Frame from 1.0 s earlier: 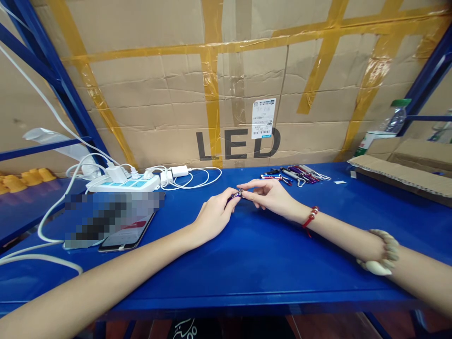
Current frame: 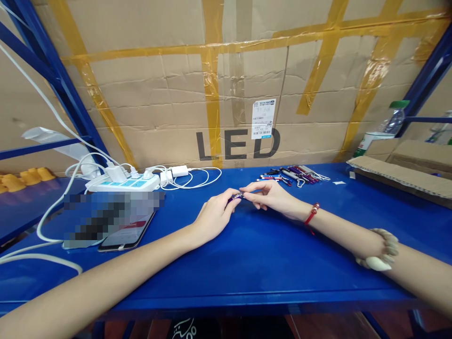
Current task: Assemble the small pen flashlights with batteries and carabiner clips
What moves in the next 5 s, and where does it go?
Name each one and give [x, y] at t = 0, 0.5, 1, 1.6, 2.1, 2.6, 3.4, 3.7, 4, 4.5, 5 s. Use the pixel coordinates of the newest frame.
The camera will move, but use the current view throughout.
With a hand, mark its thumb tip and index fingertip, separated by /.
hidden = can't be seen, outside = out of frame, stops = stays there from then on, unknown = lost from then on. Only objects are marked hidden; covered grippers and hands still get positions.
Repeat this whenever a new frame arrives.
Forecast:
purple pen flashlight: [236, 196] [235, 195] [237, 200] [237, 198] [235, 196] [240, 199] [241, 203] [238, 202] [234, 200] stops
left hand: [239, 198]/[243, 199] [236, 197]/[242, 196] [238, 201]/[244, 203] [238, 200]/[244, 200] [238, 198]/[244, 198] [240, 200]/[246, 207] [242, 205]/[250, 204] [242, 205]/[249, 199] [242, 203]/[249, 194] [240, 200]/[247, 196] [239, 201]/[245, 198]
right hand: [242, 196]/[237, 193] [242, 198]/[237, 195] [246, 203]/[247, 206] [242, 200]/[248, 201] [243, 199]/[248, 199] [245, 202]/[248, 202] [245, 206]/[253, 207] [243, 203]/[254, 205] [241, 199]/[251, 201] stops

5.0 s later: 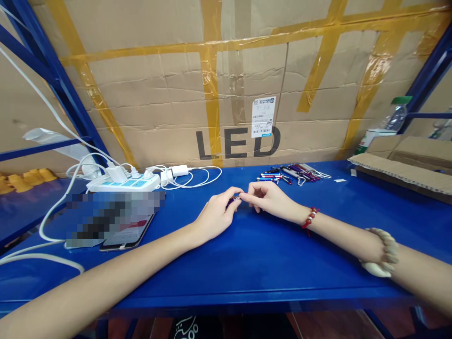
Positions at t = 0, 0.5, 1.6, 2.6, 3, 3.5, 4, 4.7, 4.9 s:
right hand: [238, 198]/[252, 203] [239, 197]/[250, 203] [239, 199]/[252, 205] [239, 198]/[252, 206] [239, 199]/[253, 207] [239, 199]/[253, 207] [239, 199]/[254, 208] [239, 197]/[252, 207] [245, 181]/[251, 199]

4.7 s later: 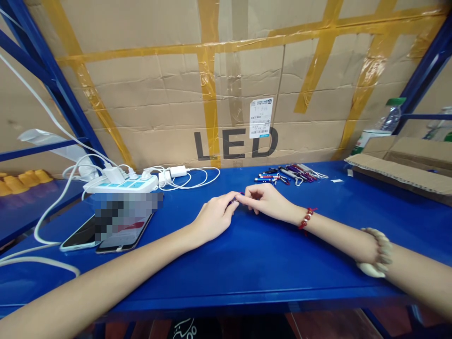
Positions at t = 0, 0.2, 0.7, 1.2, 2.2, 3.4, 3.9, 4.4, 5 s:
purple pen flashlight: [234, 200] [231, 197] [229, 196] [229, 196] [234, 195] [234, 202] [233, 201] [229, 201] [226, 194]
left hand: [237, 202]/[243, 204] [234, 198]/[241, 195] [233, 197]/[238, 194] [233, 196]/[238, 193] [234, 197]/[240, 201] [238, 206]/[240, 207] [237, 204]/[235, 206] [236, 202]/[235, 201] [231, 194]/[234, 194]
right hand: [237, 198]/[250, 208] [242, 182]/[249, 200] [239, 185]/[249, 199] [253, 193]/[245, 180] [239, 199]/[238, 197] [241, 203]/[247, 207] [239, 201]/[244, 205] [238, 198]/[239, 202] [243, 199]/[240, 199]

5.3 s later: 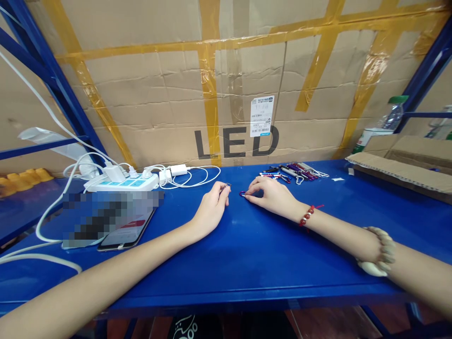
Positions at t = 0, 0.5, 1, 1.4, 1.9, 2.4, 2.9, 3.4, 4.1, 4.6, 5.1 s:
purple pen flashlight: [223, 190] [224, 193] [225, 195] [225, 194] [226, 195] [227, 194] [231, 192] [231, 191] [232, 197] [244, 187] [257, 183]
purple carabiner clip: [243, 194] [238, 197] [237, 197] [246, 200] [245, 204] [246, 200] [243, 186] [242, 187] [245, 192] hidden hidden
left hand: [229, 186]/[231, 193] [233, 194]/[228, 196] [233, 196]/[230, 200] [234, 194]/[229, 201] [236, 194]/[231, 203] [238, 193]/[230, 203] [239, 195]/[237, 201] [237, 192]/[236, 202] [237, 197]/[238, 195] [235, 201]/[232, 186] [234, 201]/[233, 189]
right hand: [247, 196]/[247, 199] [239, 202]/[238, 203] [238, 202]/[237, 202] [239, 204]/[231, 198] [239, 207]/[235, 205] [238, 200]/[235, 203] [243, 189]/[232, 181] [241, 191]/[231, 183] [238, 194]/[227, 186] [252, 178]/[248, 181] [265, 184]/[266, 179]

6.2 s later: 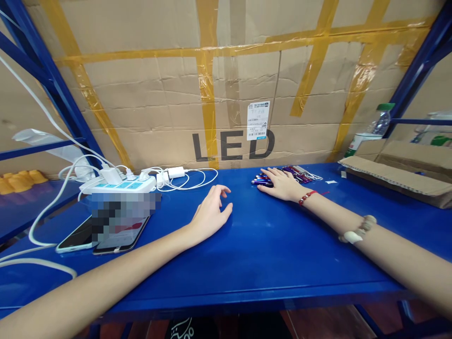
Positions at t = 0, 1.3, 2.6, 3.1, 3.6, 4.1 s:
left hand: [231, 203]/[231, 193] [230, 204]/[230, 193] [228, 189]/[229, 186] [216, 183]/[227, 186] stops
right hand: [258, 185]/[261, 170] [269, 177]/[275, 171] [233, 205]/[227, 201] stops

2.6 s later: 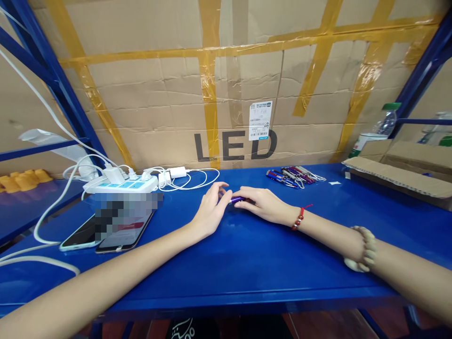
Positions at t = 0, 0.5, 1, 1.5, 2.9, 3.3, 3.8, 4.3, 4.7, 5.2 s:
left hand: [230, 189]/[231, 187] [218, 183]/[228, 186] [219, 184]/[229, 189] [219, 184]/[228, 189] [221, 185]/[229, 190] [222, 185]/[229, 190] stops

